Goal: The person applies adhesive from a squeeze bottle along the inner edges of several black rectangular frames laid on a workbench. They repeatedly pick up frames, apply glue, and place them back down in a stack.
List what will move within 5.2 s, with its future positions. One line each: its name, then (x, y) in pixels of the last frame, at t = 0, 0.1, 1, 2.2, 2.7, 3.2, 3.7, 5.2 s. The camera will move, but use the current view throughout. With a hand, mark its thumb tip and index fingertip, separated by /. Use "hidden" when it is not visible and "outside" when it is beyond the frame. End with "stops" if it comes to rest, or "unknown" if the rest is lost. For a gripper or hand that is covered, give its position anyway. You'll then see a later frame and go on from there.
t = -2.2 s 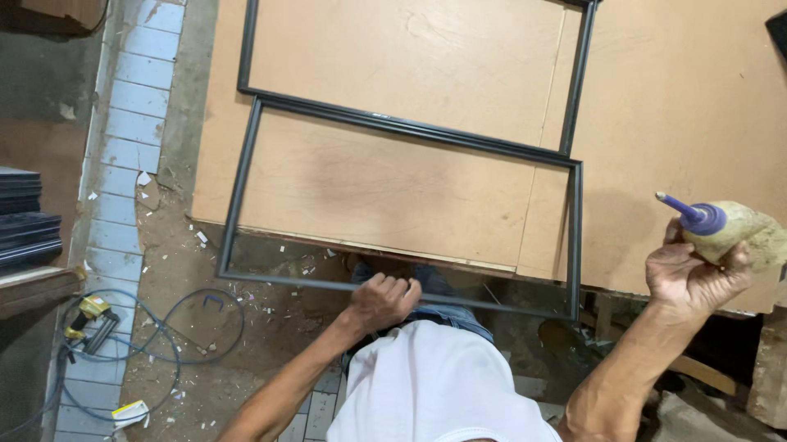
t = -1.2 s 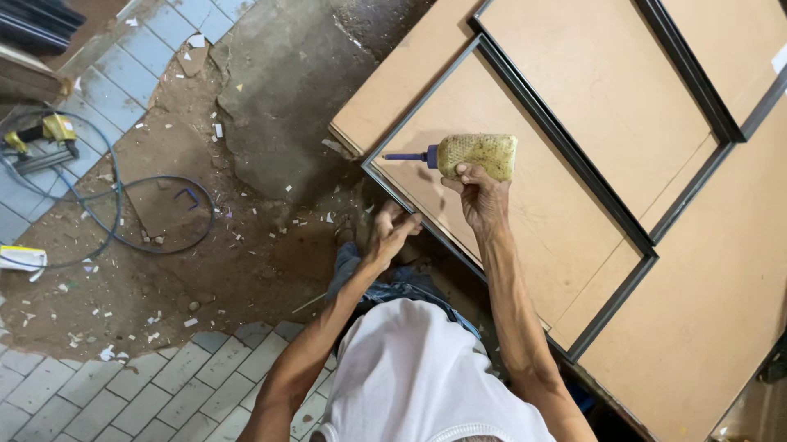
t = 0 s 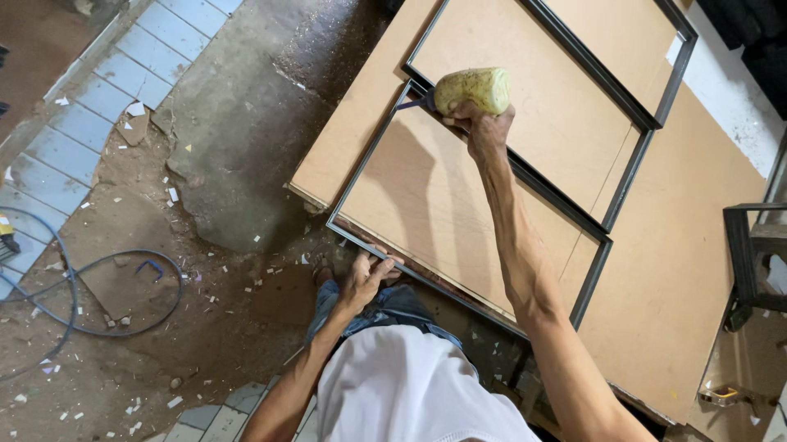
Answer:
glue squeeze bottle with purple nozzle: (467, 92) (475, 80) (588, 233) (568, 380) (611, 278) (566, 327) (537, 327) (574, 341)
black rectangular frame: (473, 209) (473, 209) (474, 227) (467, 225) (471, 227) (466, 227) (481, 232) (475, 234)
left hand: (391, 257)/(389, 251) (391, 257)/(388, 250) (363, 259)/(360, 248) (354, 259)/(349, 248) (356, 258)/(348, 247) (350, 259)/(343, 249) (356, 258)/(357, 249) (331, 246)/(351, 245)
right hand: (457, 100)/(461, 77) (461, 87)/(468, 60) (571, 225)/(593, 216) (559, 379)/(579, 357) (598, 274)/(612, 264) (553, 329)/(572, 306) (536, 340)/(541, 311) (565, 351)/(570, 336)

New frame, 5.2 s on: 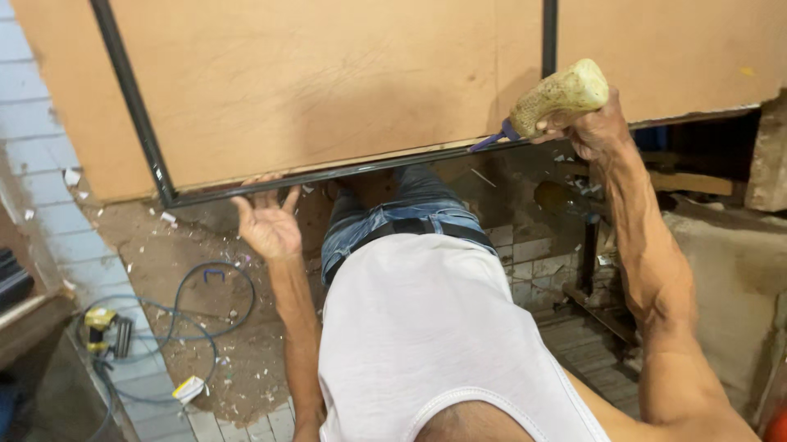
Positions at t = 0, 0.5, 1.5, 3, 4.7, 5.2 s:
glue squeeze bottle with purple nozzle: (556, 101) (687, 58) (612, 69) (621, 95) (618, 70) (749, 82)
black rectangular frame: (332, 74) (345, 56) (338, 8) outside outside outside
left hand: (229, 198)/(250, 180) (252, 183)/(249, 176) (322, 131)/(302, 102) outside outside outside
right hand: (549, 121)/(550, 97) (679, 74)/(688, 71) (625, 71)/(615, 50) (638, 96)/(622, 78) (625, 77)/(617, 70) (746, 91)/(748, 72)

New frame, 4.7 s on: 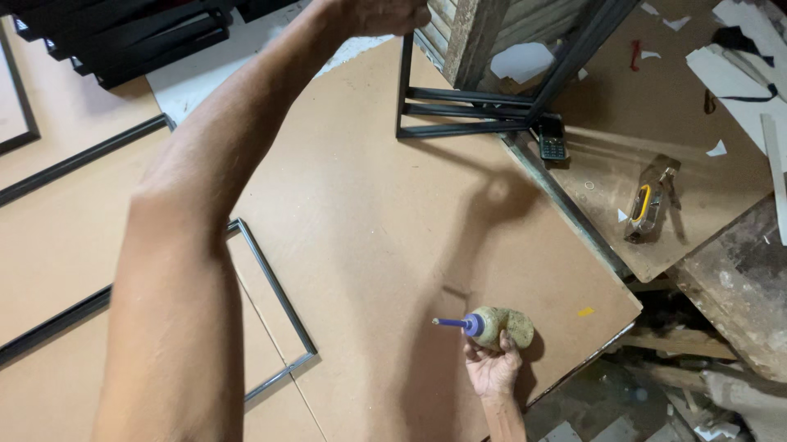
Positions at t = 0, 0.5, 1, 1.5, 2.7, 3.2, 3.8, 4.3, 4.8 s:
glue squeeze bottle with purple nozzle: (497, 328) (595, 331) (605, 349) (531, 383) (478, 406) (295, 425) outside outside outside
black rectangular frame: (480, 61) (77, 405) outside outside outside outside outside outside outside
left hand: (406, 12)/(395, 15) (223, 404)/(186, 411) outside outside outside outside outside outside outside
right hand: (503, 336)/(498, 324) (598, 343)/(589, 318) (620, 370)/(606, 329) (538, 402)/(523, 362) (486, 419)/(467, 394) outside/(287, 419) outside outside outside

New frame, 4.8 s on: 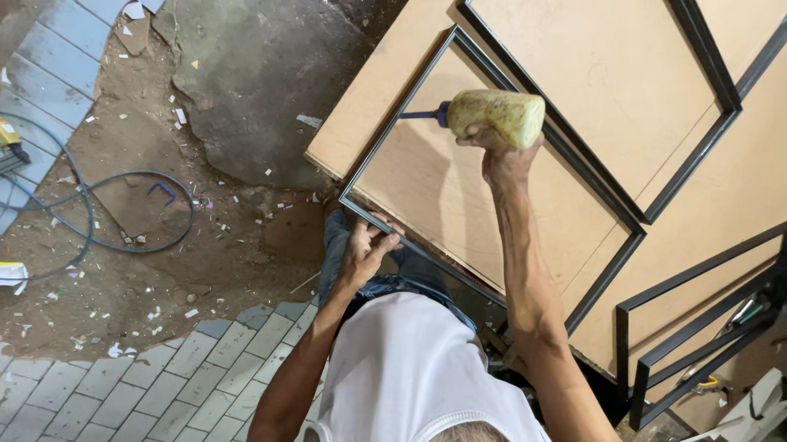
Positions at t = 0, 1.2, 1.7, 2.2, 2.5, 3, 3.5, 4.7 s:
glue squeeze bottle with purple nozzle: (492, 117) (615, 211) (686, 271) (605, 314) (579, 372) (612, 272) (572, 361) (549, 291)
black rectangular frame: (492, 190) (477, 195) (459, 183) (460, 183) (458, 183) (457, 182) (461, 182) (485, 202)
left hand: (395, 235)/(387, 218) (368, 224)/(361, 206) (360, 222)/(353, 202) (368, 228)/(356, 206) (366, 230)/(354, 211) (361, 228)/(347, 205) (367, 229)/(356, 212) (369, 218)/(364, 203)
right hand: (480, 124)/(489, 99) (591, 206)/(633, 193) (673, 260)/(687, 259) (587, 309)/(622, 296) (565, 371)/(595, 352) (593, 277)/(625, 261) (563, 361)/(579, 341) (538, 296)/(551, 284)

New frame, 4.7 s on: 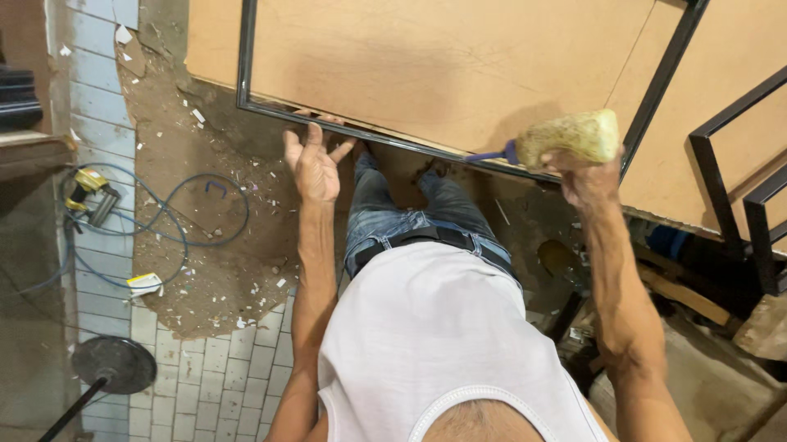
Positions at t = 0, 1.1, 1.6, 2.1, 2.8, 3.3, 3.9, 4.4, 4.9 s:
glue squeeze bottle with purple nozzle: (563, 140) (725, 183) (669, 213) (658, 262) (651, 344) outside outside outside (750, 113)
black rectangular frame: (455, 61) outside outside outside outside stops
black rectangular frame: (756, 160) (756, 160) (756, 160) (756, 160) outside hidden outside (419, 83) (493, 38)
left hand: (311, 123)/(306, 111) outside (417, 25)/outside outside (670, 171)/(689, 170) outside outside (212, 73)/(224, 72) (265, 78)/(230, 69)
right hand: (550, 151)/(564, 130) (718, 194)/(732, 181) (670, 224)/(670, 200) (661, 269)/(659, 250) (655, 351)/(653, 334) outside outside outside (723, 126)/(749, 95)

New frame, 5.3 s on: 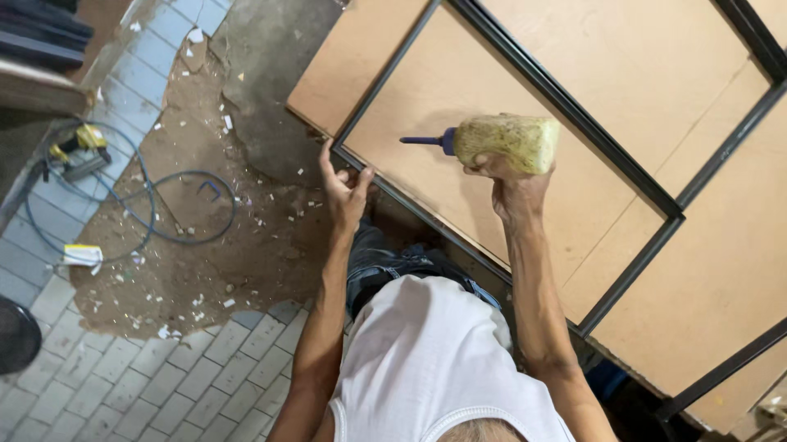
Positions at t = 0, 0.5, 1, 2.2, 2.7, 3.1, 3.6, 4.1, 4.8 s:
glue squeeze bottle with purple nozzle: (502, 144) (425, 137) (429, 148) (505, 17) (567, 124) (646, 208) (705, 264) (632, 282) (577, 375)
black rectangular frame: (507, 160) (460, 146) (456, 130) (481, 136) (515, 149) (520, 177) (515, 178) (511, 177) (511, 169)
left hand: (369, 168)/(329, 139) (375, 177)/(343, 147) (374, 181)/(345, 152) (373, 181)/(345, 152) (359, 180)/(344, 164) (339, 174)/(333, 163) (332, 171)/(329, 155) stops
right hand: (486, 158)/(503, 126) (416, 153)/(421, 128) (418, 155)/(430, 132) (487, 16)/outside (540, 121)/(583, 100) (623, 198)/(651, 197) (688, 251)/(714, 254) (613, 271)/(653, 266) (568, 369)/(598, 360)

